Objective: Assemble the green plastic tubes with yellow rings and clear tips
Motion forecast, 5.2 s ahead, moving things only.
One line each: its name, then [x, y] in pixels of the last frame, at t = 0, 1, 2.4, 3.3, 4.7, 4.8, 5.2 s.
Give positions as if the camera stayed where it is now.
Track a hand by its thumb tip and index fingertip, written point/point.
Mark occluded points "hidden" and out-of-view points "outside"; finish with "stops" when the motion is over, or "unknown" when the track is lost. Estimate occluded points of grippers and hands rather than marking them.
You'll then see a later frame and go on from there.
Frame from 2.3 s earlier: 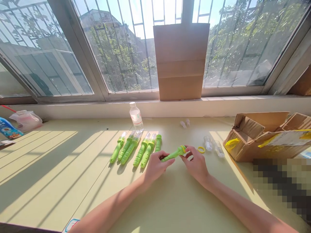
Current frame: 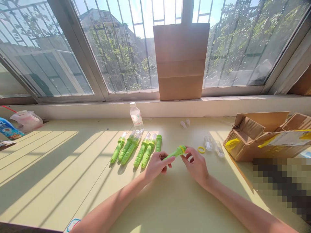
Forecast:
left hand: [175, 157]/[170, 166] [176, 160]/[173, 164] [178, 159]/[175, 165] [177, 159]/[174, 162] [178, 160]/[176, 162] [177, 158]/[177, 164] [178, 162]/[175, 162]

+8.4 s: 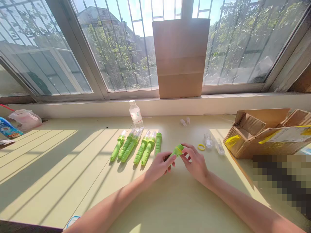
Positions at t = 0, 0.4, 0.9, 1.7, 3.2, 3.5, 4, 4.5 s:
yellow ring: [179, 150] [179, 150] [178, 150] [179, 150] [172, 145] stops
left hand: [178, 156]/[177, 163] [177, 158]/[176, 160] [178, 158]/[176, 157] [179, 158]/[177, 161] [173, 150]/[173, 155] [175, 153]/[172, 155] stops
right hand: [183, 154]/[183, 154] [182, 154]/[183, 154] [183, 154]/[182, 154] [182, 154]/[182, 155] [189, 143]/[185, 147] [187, 143]/[184, 147] stops

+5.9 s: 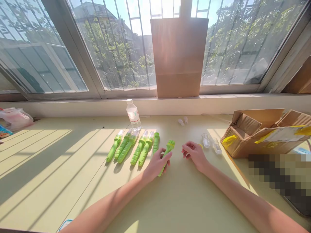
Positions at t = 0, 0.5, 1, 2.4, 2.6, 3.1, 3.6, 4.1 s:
green plastic tube: [167, 155] [166, 156] [167, 156] [174, 150] stops
yellow ring: [171, 146] [171, 145] [172, 147] [180, 146] [179, 145] [177, 143] [176, 142] [178, 145]
small translucent white tip: [181, 122] [181, 122] [180, 123] [183, 141] [183, 139] [182, 136] [181, 134] [184, 137]
clear plastic cap: [206, 141] [206, 141] [206, 141] hidden hidden [205, 134] [198, 131] [196, 134]
right hand: [182, 145]/[184, 150] [181, 131]/[180, 132] [179, 129]/[179, 126] [182, 135]/[188, 144] [184, 131]/[185, 140] [202, 134]/[204, 133] [195, 134]/[199, 128] [196, 136]/[195, 131]

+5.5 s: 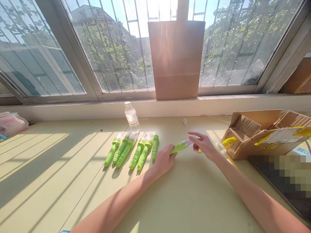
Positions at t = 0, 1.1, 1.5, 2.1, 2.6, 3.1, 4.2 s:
green plastic tube: [175, 150] [177, 150] [176, 153] [172, 152] [171, 146] stops
clear plastic cap: [189, 142] [191, 146] [188, 148] [185, 151] [184, 147] [182, 144] [183, 144]
left hand: [175, 153]/[175, 149] [174, 153]/[177, 148] [177, 157]/[175, 158] [166, 153]/[167, 154] [164, 148]/[166, 150] [166, 149]/[165, 152] [165, 147]/[167, 147]
right hand: [190, 137]/[188, 136] [190, 146]/[187, 144] [193, 142]/[191, 144] [191, 152]/[191, 154] [189, 150]/[188, 151] [188, 141]/[187, 143] [188, 145]/[187, 146]

